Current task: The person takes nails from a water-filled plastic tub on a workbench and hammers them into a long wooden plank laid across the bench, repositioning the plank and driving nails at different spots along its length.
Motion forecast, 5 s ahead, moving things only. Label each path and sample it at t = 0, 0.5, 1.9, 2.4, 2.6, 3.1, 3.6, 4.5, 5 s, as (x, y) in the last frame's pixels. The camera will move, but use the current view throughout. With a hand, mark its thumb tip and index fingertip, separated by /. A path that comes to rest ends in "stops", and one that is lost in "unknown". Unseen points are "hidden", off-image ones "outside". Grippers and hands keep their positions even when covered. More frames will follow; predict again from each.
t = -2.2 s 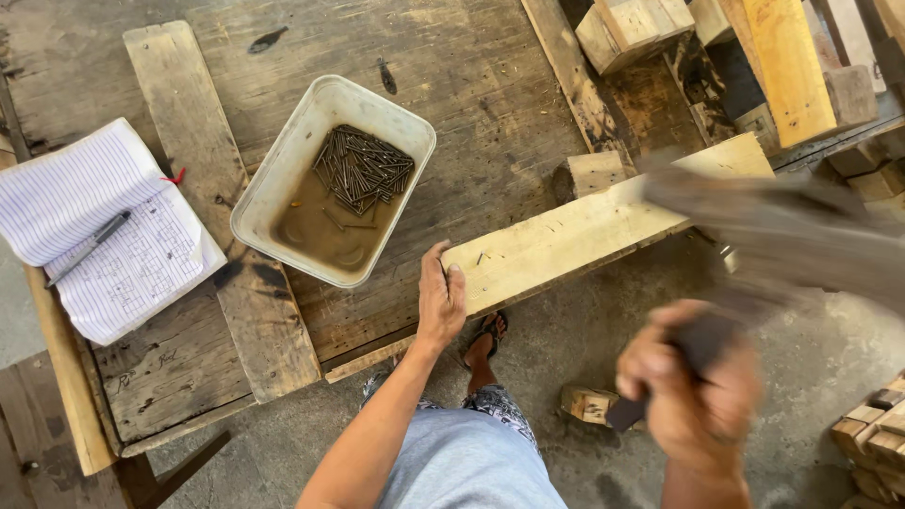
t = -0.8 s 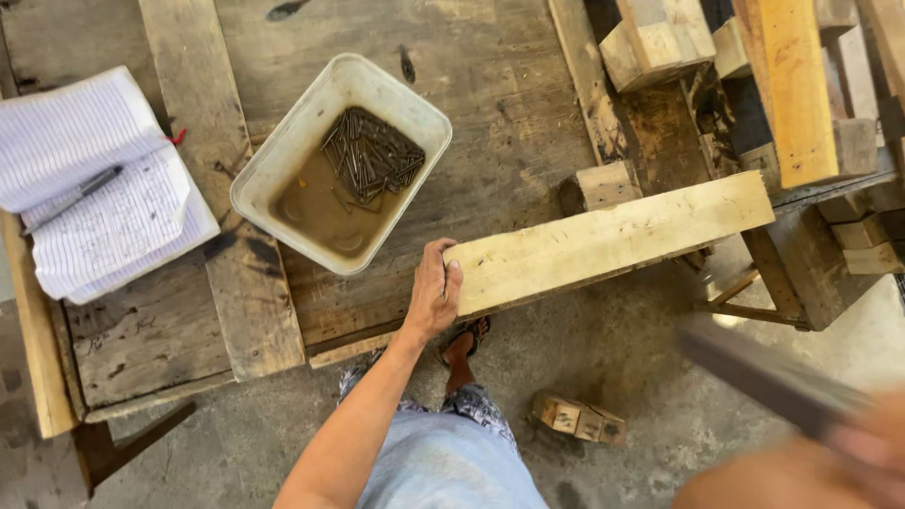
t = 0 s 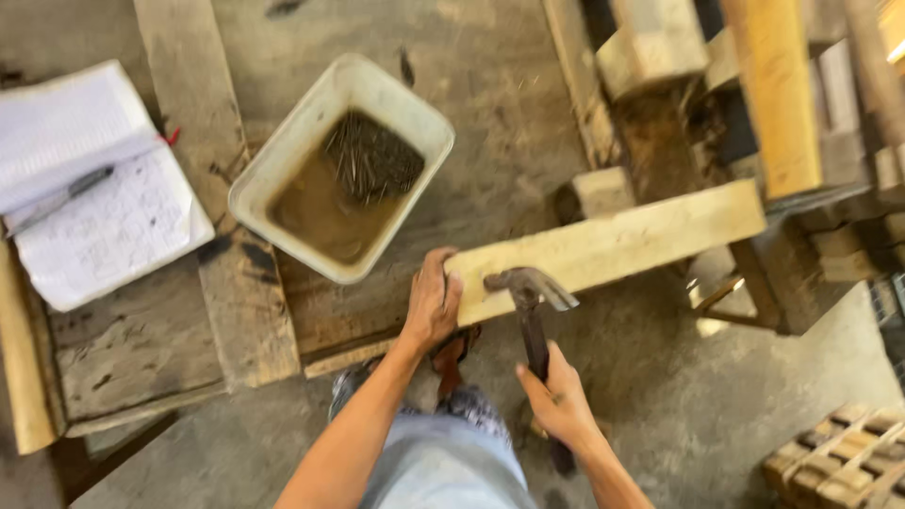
claw hammer with dark handle: (534, 339) (602, 351) (545, 354) (743, 495) (514, 312) (551, 332) (523, 331) (714, 305) (722, 245)
small bunch of nails: hidden hidden hidden hidden hidden hidden hidden (428, 193) (488, 200)
left hand: (456, 269)/(455, 249) (458, 270)/(456, 252) (454, 276)/(453, 252) (455, 274)/(455, 250) (455, 273)/(453, 249) (413, 238)/(411, 213) (325, 207)/(333, 200) (439, 196)/(424, 184) (492, 205)/(481, 196)
right hand: (522, 355)/(537, 350) (553, 364)/(570, 354) (529, 384)/(545, 388) (626, 417)/(642, 415) (506, 350)/(519, 347) (518, 360)/(528, 365) (500, 360)/(506, 362) (682, 316)/(689, 316) (690, 260)/(703, 258)

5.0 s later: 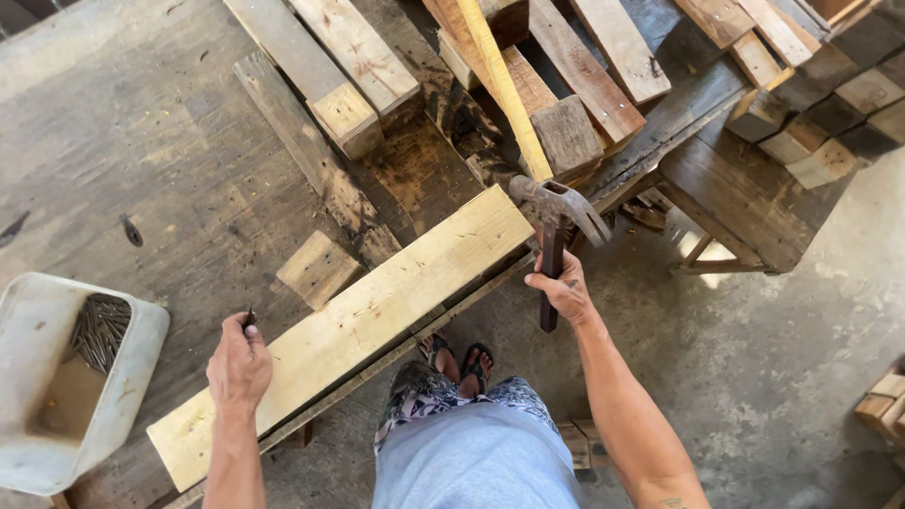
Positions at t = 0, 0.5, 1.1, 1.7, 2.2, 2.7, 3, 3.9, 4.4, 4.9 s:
claw hammer with dark handle: (553, 247) (568, 251) (536, 198) (475, 174) (574, 242) (569, 257) (565, 255) (633, 225) (598, 171) (607, 161)
small bunch of nails: (249, 320) (260, 323) (256, 322) (238, 321) (447, 292) (440, 275) (436, 265) (476, 221) stops
left hand: (250, 325)/(243, 317) (262, 329)/(256, 321) (258, 329)/(249, 321) (238, 330)/(229, 324) (454, 297)/(441, 279) (450, 274)/(443, 262) (447, 261)/(438, 248) (489, 207)/(482, 207) stops
right hand: (526, 277)/(537, 271) (547, 288)/(556, 280) (544, 234)/(547, 191) (500, 201)/(475, 160) (574, 269)/(570, 236) (564, 277)/(559, 242) (560, 277)/(555, 243) (630, 256)/(630, 216) (597, 217)/(597, 163) (613, 208)/(614, 146)

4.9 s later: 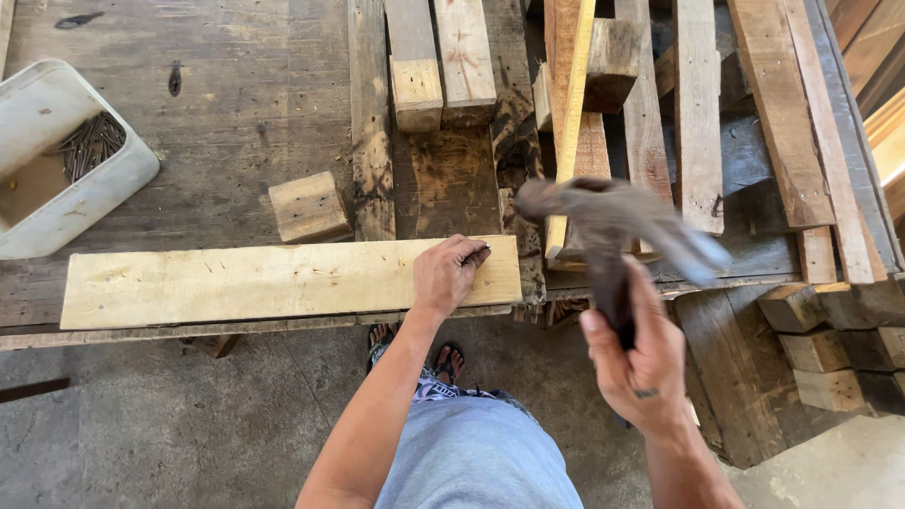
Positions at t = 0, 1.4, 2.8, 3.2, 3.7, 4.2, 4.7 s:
claw hammer with dark handle: (608, 269) (616, 285) (690, 274) (539, 310) (803, 339) (726, 342) (547, 292)
left hand: (488, 251)/(484, 246) (382, 233)/(369, 250) (386, 229)/(375, 246) (387, 228)/(377, 245) (386, 229)/(377, 246) (386, 228)/(377, 244) (386, 222)/(377, 236)
right hand: (588, 315)/(622, 258) (599, 326)/(628, 278) (632, 326)/(650, 326) (528, 329)/(546, 334) (624, 335)/(646, 340) (741, 328)/(752, 330) (525, 324)/(537, 329)

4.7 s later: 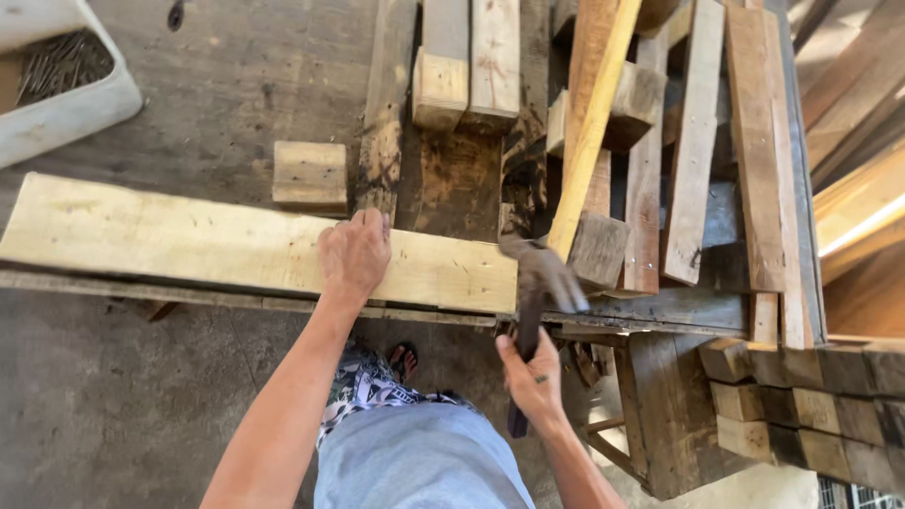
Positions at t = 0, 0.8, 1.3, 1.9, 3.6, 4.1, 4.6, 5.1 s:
claw hammer with dark handle: (530, 314) (517, 328) (503, 351) (482, 357) (499, 347) (498, 348) (506, 348) (504, 351)
long pale wooden plank: (266, 247) (266, 247) (266, 247) (266, 247) (266, 247) (266, 247) (266, 247) (285, 260)
left hand: (386, 217)/(373, 229) (305, 178)/(300, 156) (330, 173)/(318, 146) (319, 229)/(291, 241) unknown
right hand: (505, 342)/(515, 349) (495, 351)/(507, 356) (474, 366)/(484, 377) (447, 367)/(455, 381) (461, 360)/(470, 372) stops

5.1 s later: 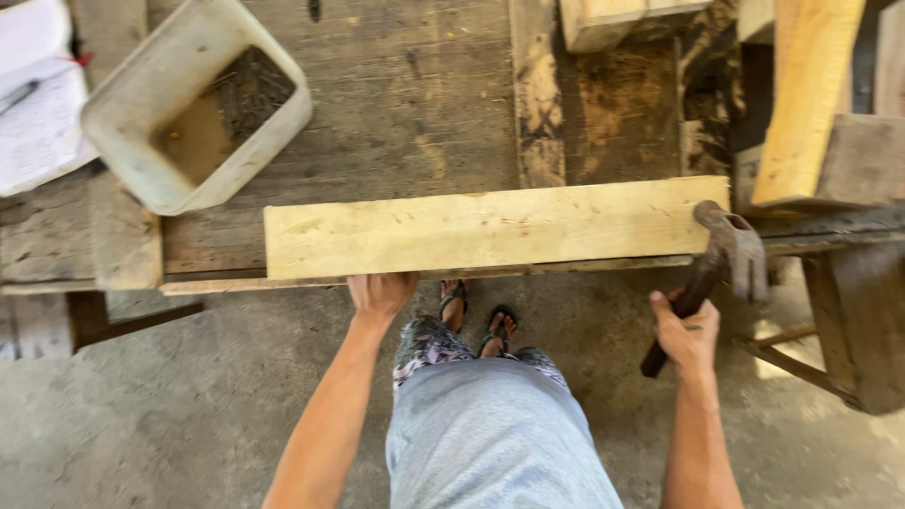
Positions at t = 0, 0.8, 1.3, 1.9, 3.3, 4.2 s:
claw hammer with dark handle: (701, 280) (690, 277) (690, 272) (687, 271) (701, 277) (644, 312)
small bunch of nails: hidden hidden hidden hidden (459, 238) (492, 230)
long pale wooden plank: (498, 228) (480, 228) stops
left hand: (413, 257)/(402, 251) (593, 248)/(576, 241) (592, 243)/(577, 229) (584, 318)/(571, 322) (458, 242)/(467, 226) (504, 237)/(505, 226)
right hand: (655, 294)/(667, 303) (647, 290)/(658, 301) (647, 288)/(657, 299) (648, 284)/(659, 294) (654, 288)/(664, 299) (612, 342)/(618, 340)

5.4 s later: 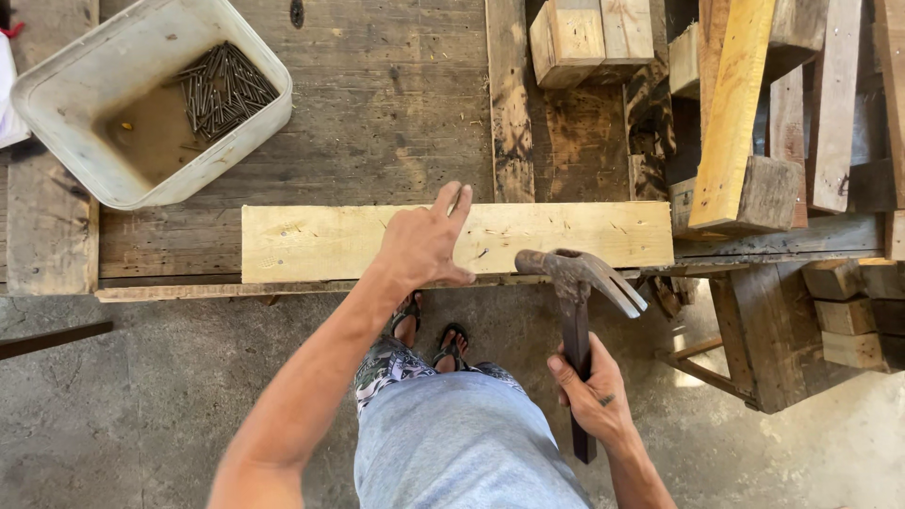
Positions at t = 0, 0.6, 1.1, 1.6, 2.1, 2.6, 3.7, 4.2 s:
claw hammer with dark handle: (575, 332) (571, 366) (531, 345) (522, 347) (582, 353) (862, 388) (680, 279) (549, 299)
left hand: (465, 286)/(460, 192) (450, 288)/(459, 204) (442, 285)/(459, 203) (448, 285)/(463, 199) (433, 213)/(423, 206) (439, 211)/(428, 212) (441, 199)/(430, 202) (440, 197)/(430, 197)
right hand: (551, 357)/(562, 355) (549, 383)/(560, 387) (527, 353)/(520, 358) (518, 357)/(513, 365) (555, 387)/(567, 380) (745, 376)/(758, 366) (641, 331)/(646, 326) (530, 336)/(543, 335)

